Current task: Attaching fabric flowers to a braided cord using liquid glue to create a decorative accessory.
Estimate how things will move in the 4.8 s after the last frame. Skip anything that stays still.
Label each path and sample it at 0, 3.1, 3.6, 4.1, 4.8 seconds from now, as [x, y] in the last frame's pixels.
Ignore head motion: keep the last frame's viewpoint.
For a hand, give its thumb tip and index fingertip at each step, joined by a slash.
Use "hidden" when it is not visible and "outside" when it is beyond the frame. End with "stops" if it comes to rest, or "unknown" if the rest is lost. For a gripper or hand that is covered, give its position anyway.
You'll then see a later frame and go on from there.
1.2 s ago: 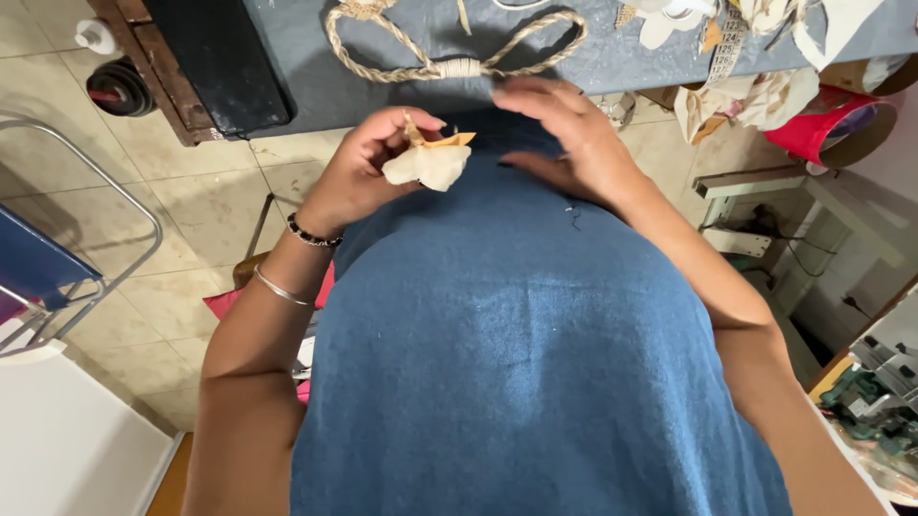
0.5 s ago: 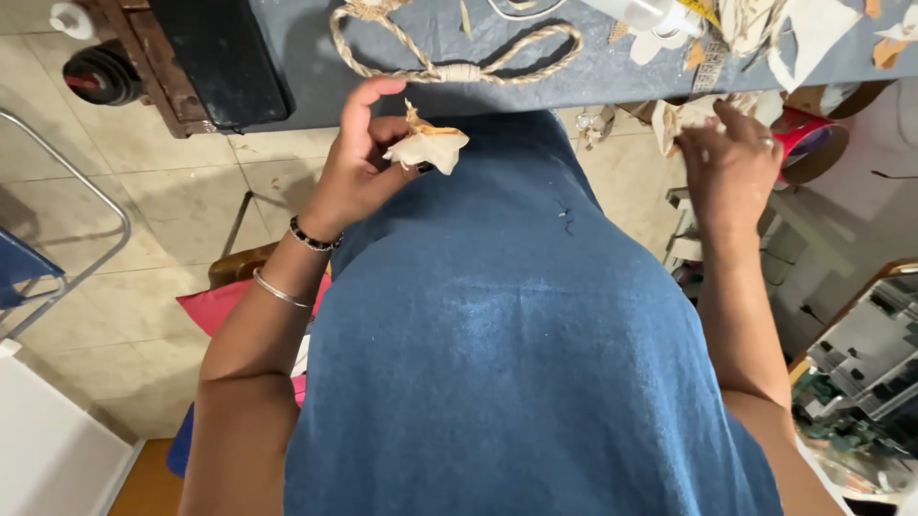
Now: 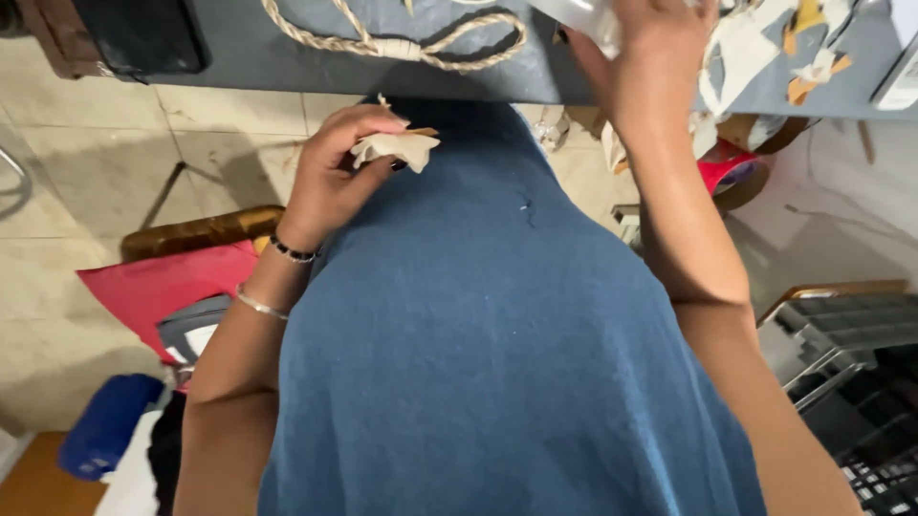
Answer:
cream and orange fabric flower: [397, 148] [397, 96] stops
left hand: [397, 153]/[402, 125] [385, 95]/[383, 82] [383, 99]/[383, 92] stops

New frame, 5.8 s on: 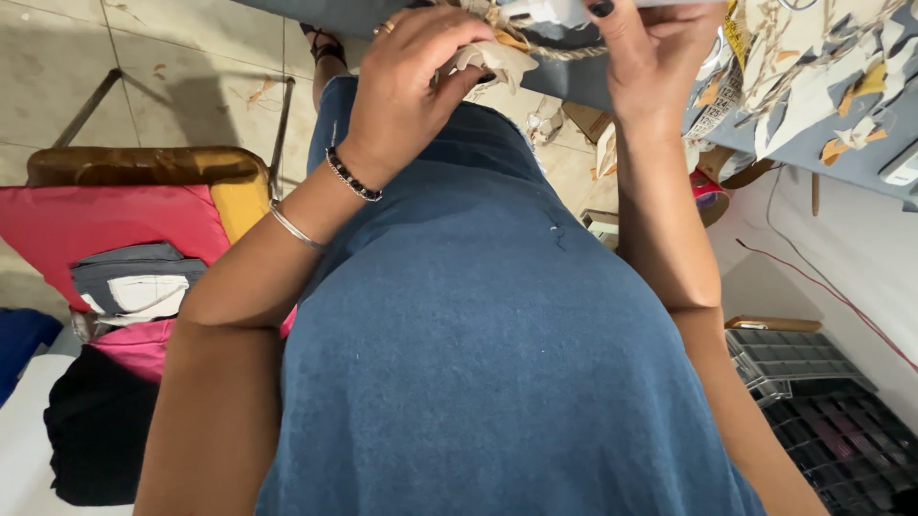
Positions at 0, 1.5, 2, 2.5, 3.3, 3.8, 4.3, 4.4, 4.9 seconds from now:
cream and orange fabric flower: [495, 60] [454, 87] [453, 69] [452, 73] [452, 76] [452, 77] [458, 74] [458, 77] [464, 80]
clear plastic glue bottle: hidden [620, 27] [590, 3] outside outside outside [580, 13] [562, 32] [600, 16]
left hand: [484, 63]/[489, 37] [441, 75]/[446, 61] [447, 70]/[448, 59] [439, 70]/[441, 57] [441, 73]/[442, 57] [440, 67]/[442, 57] [444, 70]/[444, 56] stops

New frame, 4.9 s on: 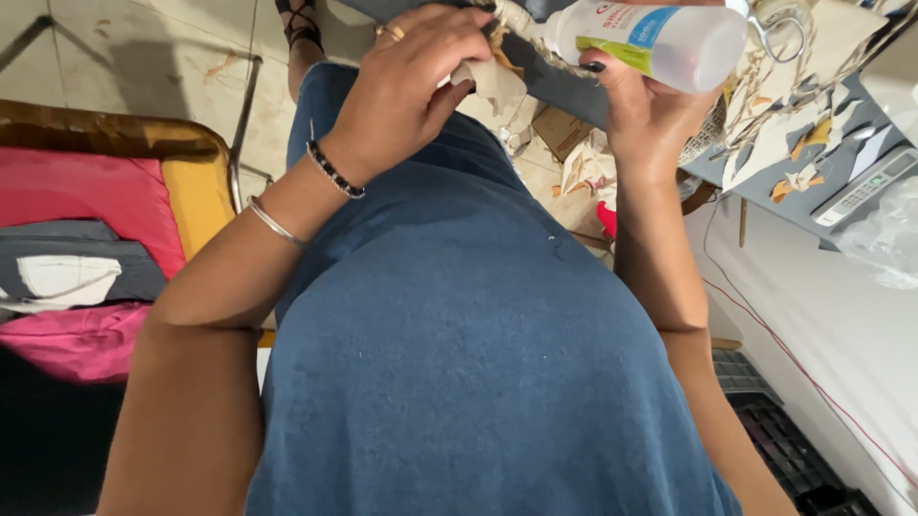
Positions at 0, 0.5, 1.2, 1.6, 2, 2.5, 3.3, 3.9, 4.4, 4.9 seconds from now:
cream and orange fabric flower: [493, 83] [526, 65] [542, 56] [550, 60] [551, 64] [552, 63] [540, 65] stops
clear plastic glue bottle: [641, 40] [725, 17] [728, 3] [741, 9] [736, 11] [734, 19] [753, 28] [751, 30] [748, 26] [735, 21]
left hand: [478, 68]/[484, 59] [522, 63]/[520, 35] [528, 67]/[553, 22] [529, 64]/[552, 38] [542, 63]/[552, 30] [554, 77]/[556, 27] [532, 71]/[542, 27] unknown
right hand: [596, 50]/[610, 37] [685, 34]/outside [724, 23]/outside [742, 25]/outside [741, 23]/outside [742, 25]/outside [756, 42]/[751, 15] [742, 50]/[737, 21] [735, 52]/[737, 11] [714, 46]/outside

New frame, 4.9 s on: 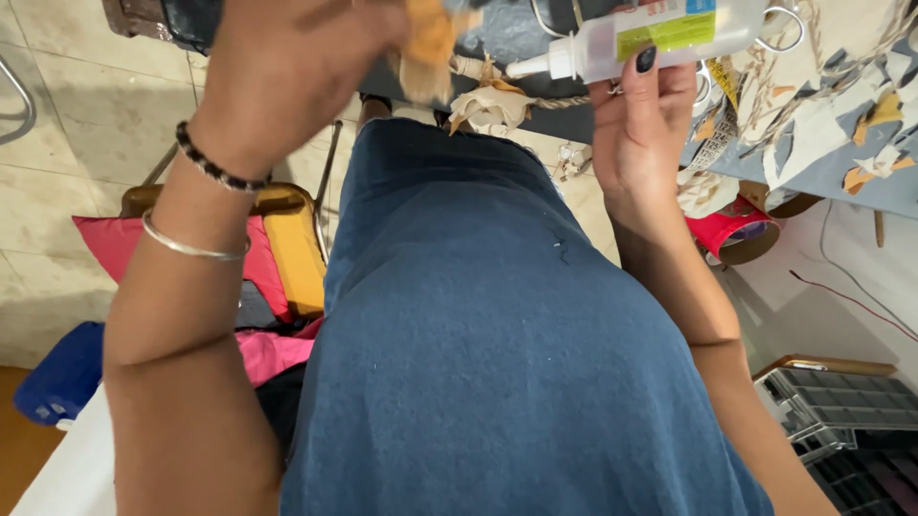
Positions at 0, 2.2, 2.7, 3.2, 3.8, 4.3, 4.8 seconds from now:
clear plastic glue bottle: [660, 33] hidden [778, 27] [702, 189] [589, 256] [565, 275] [533, 295]
burlap-backed fabric flower: hidden [433, 91] [382, 101] [404, 91] [372, 104] [378, 123] [387, 159]
right hand: [642, 60]/[653, 14] [618, 258]/[653, 138] [898, 157]/[887, 151] [715, 244]/[771, 220] [506, 287]/[611, 192] [486, 302]/[583, 216] [465, 302]/[552, 241]

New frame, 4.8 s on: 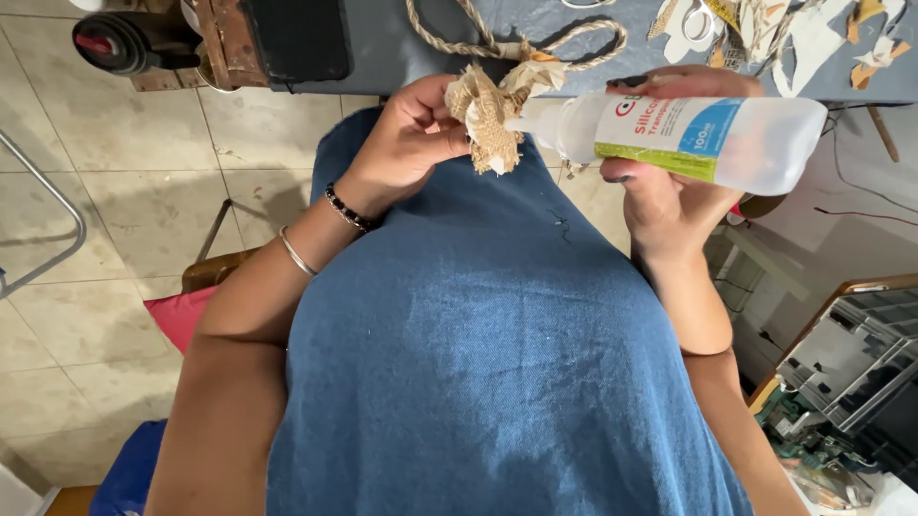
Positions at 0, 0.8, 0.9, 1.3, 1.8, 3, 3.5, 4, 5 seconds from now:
clear plastic glue bottle: [677, 138] [695, 144] [719, 137] [728, 124] [704, 137] [724, 157] [731, 150] [676, 239] [749, 193]
burlap-backed fabric flower: [485, 120] [499, 133] [500, 133] [499, 129] [497, 133] [500, 132] [493, 133] stops
left hand: [477, 141]/[493, 102] [493, 151]/[506, 123] [494, 150]/[507, 126] [497, 146]/[512, 128] [492, 153]/[512, 130] [493, 155]/[513, 131] [488, 159]/[514, 132] [489, 152]/[505, 124] [493, 154]/[509, 132]
right hand: [619, 166]/[682, 92] [653, 164]/[709, 98] [658, 165]/[724, 93] [660, 157]/[714, 86] [654, 159]/[682, 111] [649, 201]/[733, 102] [651, 205]/[729, 92] [616, 269]/[664, 202] [672, 237]/[753, 145]

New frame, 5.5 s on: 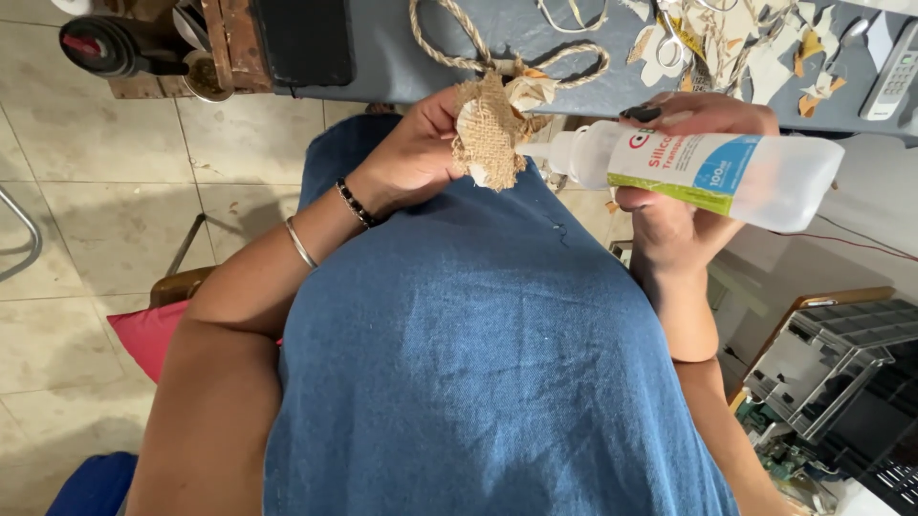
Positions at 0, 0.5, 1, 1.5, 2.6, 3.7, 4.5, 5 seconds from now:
clear plastic glue bottle: [691, 172] [685, 163] [709, 173] [705, 168] [681, 180] [724, 183] [680, 191] [708, 181]
burlap-backed fabric flower: [489, 135] [488, 129] [493, 139] [496, 140] [495, 141] [494, 145] stops
right hand: [640, 194]/[683, 130] [636, 178]/[686, 121] [644, 188]/[712, 128] [632, 203]/[717, 118] [632, 194]/[679, 137] [660, 208]/[740, 133] [641, 203]/[683, 150] [650, 199]/[720, 134]

